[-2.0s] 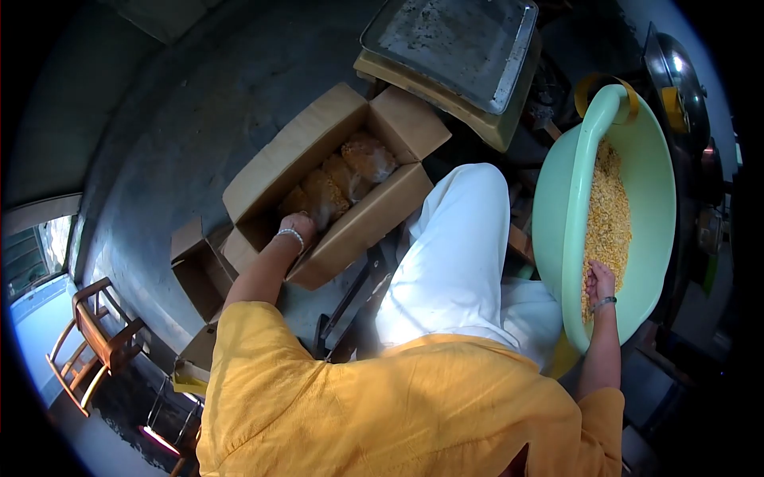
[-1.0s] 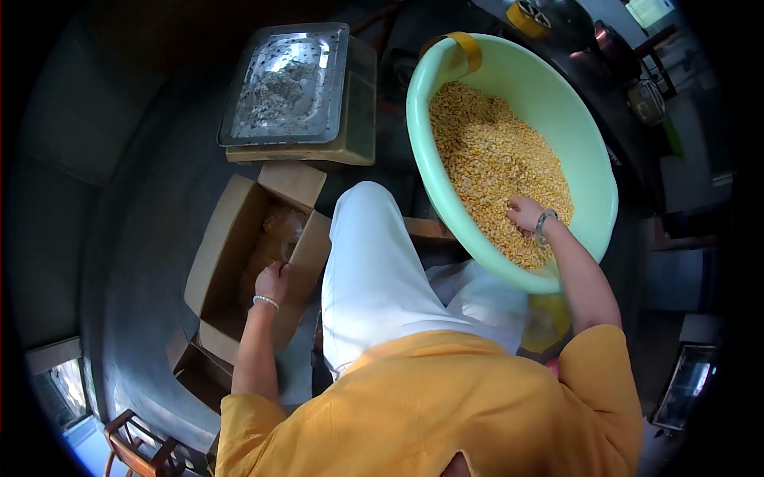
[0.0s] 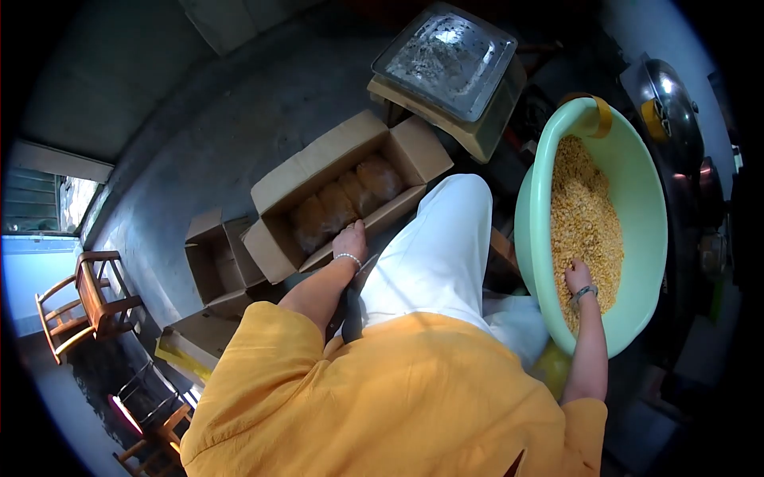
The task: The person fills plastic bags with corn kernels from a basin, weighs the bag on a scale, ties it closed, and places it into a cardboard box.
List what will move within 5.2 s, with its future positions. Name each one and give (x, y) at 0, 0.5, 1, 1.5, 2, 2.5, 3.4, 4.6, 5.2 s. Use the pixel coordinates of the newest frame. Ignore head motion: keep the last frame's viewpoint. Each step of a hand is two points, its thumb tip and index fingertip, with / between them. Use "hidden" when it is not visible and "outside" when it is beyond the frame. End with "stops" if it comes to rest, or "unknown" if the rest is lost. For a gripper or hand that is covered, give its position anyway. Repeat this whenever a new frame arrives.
long open cardboard box: (344, 198) (344, 203) (342, 200) (341, 185) (402, 187) stops
clear plastic bag: hidden hidden hidden hidden hidden hidden (522, 381) (553, 397) (642, 317)
left hand: (359, 237)/(358, 228) (363, 242)/(363, 229) (358, 234)/(357, 220) (354, 221)/(352, 208) (585, 262)/(592, 257) (568, 277)/(564, 254) (564, 275)/(564, 251) (567, 274)/(566, 250) (585, 283)/(604, 234)
right hand: (567, 268)/(570, 268) (568, 267)/(570, 268) (569, 267)/(572, 268) (564, 272)/(565, 268) (553, 279)/(550, 270) (586, 302)/(585, 291) (524, 380)/(527, 378) (596, 404)/(594, 398) (676, 292)/(670, 284)

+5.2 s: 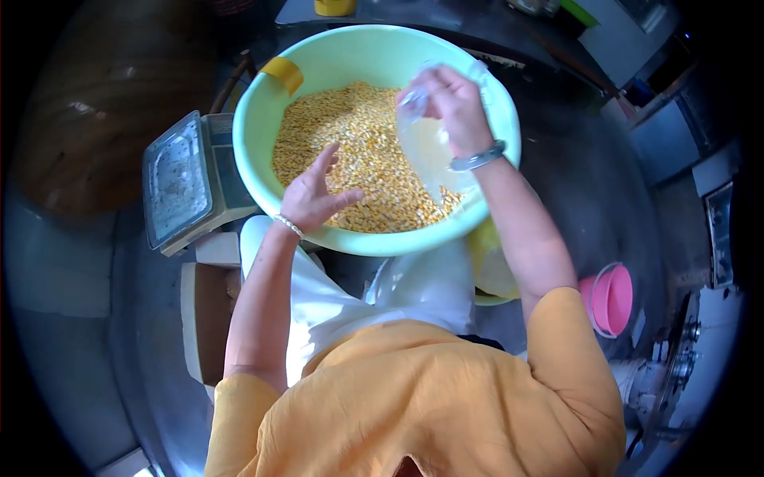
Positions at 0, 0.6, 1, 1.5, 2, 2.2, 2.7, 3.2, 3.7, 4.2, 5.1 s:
clear plastic bag: (430, 141) (316, 144) (316, 148) (331, 112) (324, 138) (325, 144) (326, 130) (328, 152) (333, 163) (331, 140) (334, 159)
left hand: (361, 196)/(332, 145) (304, 137)/(310, 134) (289, 136)/(292, 131) (289, 123)/(291, 131) (306, 133)/(306, 139) (302, 134)/(305, 138) (282, 131)/(287, 131) (284, 131)/(289, 136) (319, 131)/(291, 116) (293, 148)/(292, 146) (321, 127)/(325, 121)
right hand: (426, 73)/(411, 81) (332, 122)/(316, 97) (329, 132)/(333, 129) (359, 93)/(356, 88) (327, 134)/(323, 137) (323, 132)/(325, 139) (347, 123)/(351, 127) (330, 115)/(329, 86) (333, 125)/(326, 126) (371, 104)/(361, 95) (345, 161)/(340, 157)

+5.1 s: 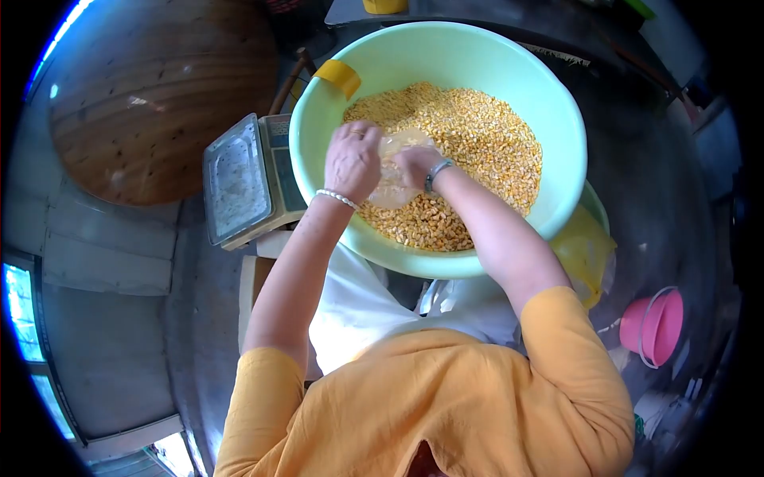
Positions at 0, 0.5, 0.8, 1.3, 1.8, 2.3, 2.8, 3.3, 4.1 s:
left hand: (375, 145)/(379, 137) (374, 192)/(373, 178) (384, 194)/(386, 178) (377, 190)/(376, 186) (347, 179)/(350, 176) (366, 185)/(357, 168) (352, 188)/(350, 190) stops
right hand: (405, 171)/(399, 166) (415, 174)/(410, 172) (406, 176)/(403, 180) (405, 159)/(397, 160) (395, 154)/(387, 156) (445, 148)/(450, 128) (437, 151)/(447, 153) (449, 105)/(450, 117) (393, 151)/(399, 154)

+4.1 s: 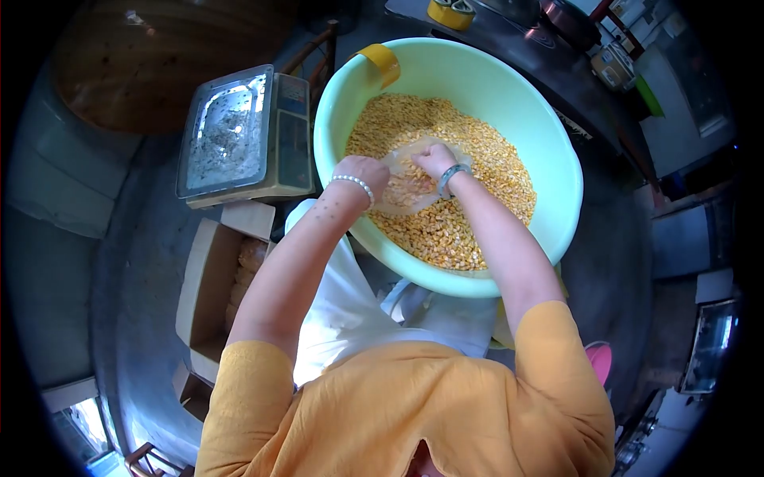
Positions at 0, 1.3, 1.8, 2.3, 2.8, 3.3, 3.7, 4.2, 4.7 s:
clear plastic bag: (409, 179) (423, 171) (417, 177) (416, 178) (416, 178) (414, 177) (403, 184) (407, 184) (408, 174)
left hand: (375, 186)/(372, 184) (379, 167)/(381, 148) (371, 165)/(380, 152) (375, 178)/(366, 180) (370, 178)/(366, 178) stops
right hand: (414, 157)/(415, 161) (383, 218)/(370, 211) (394, 161)/(383, 151) (461, 180)/(460, 176) (443, 190)/(448, 187) (460, 179)/(467, 184) (391, 152)/(397, 160) (399, 176)/(397, 172) (423, 168)/(410, 160)

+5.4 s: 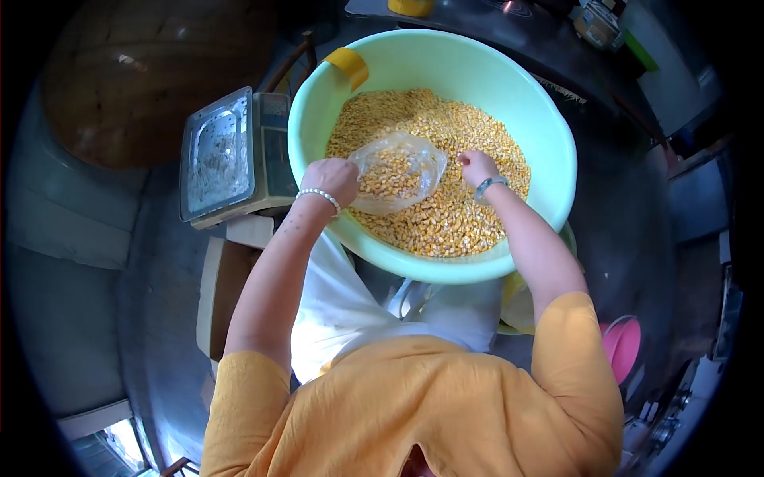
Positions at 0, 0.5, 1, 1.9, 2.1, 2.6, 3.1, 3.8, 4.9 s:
left hand: (351, 183)/(344, 184) (354, 181)/(345, 184) (349, 181)/(343, 184) (345, 177)/(345, 181) (345, 178)/(344, 181) (345, 182)/(344, 184) (349, 188)/(349, 181) (351, 187)/(357, 163) (345, 184)/(343, 184)
right hand: (461, 164)/(459, 159) (437, 184)/(445, 182) (434, 185)/(441, 188) (360, 166)/(365, 177) (355, 173)/(358, 178) (417, 173)/(409, 157) (435, 138)/(427, 133) (435, 174)/(439, 175) (453, 150)/(458, 159)

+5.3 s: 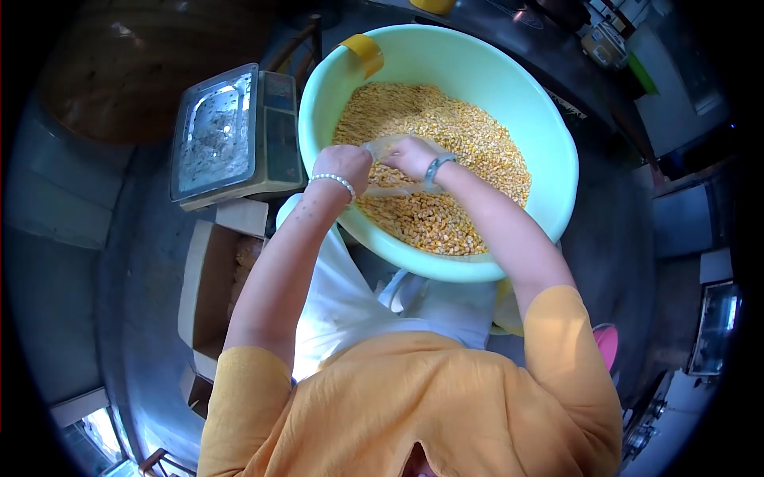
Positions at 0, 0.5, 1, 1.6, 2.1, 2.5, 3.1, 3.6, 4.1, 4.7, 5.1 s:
right hand: (384, 160)/(390, 161) (369, 152)/(363, 153) (408, 207)/(392, 203) (451, 171)/(452, 169) (437, 176)/(441, 179) (441, 176)/(443, 178) (449, 153)/(452, 166) (396, 141)/(401, 142) (418, 163)/(403, 156) (458, 155)/(445, 153) (444, 182)/(445, 176)

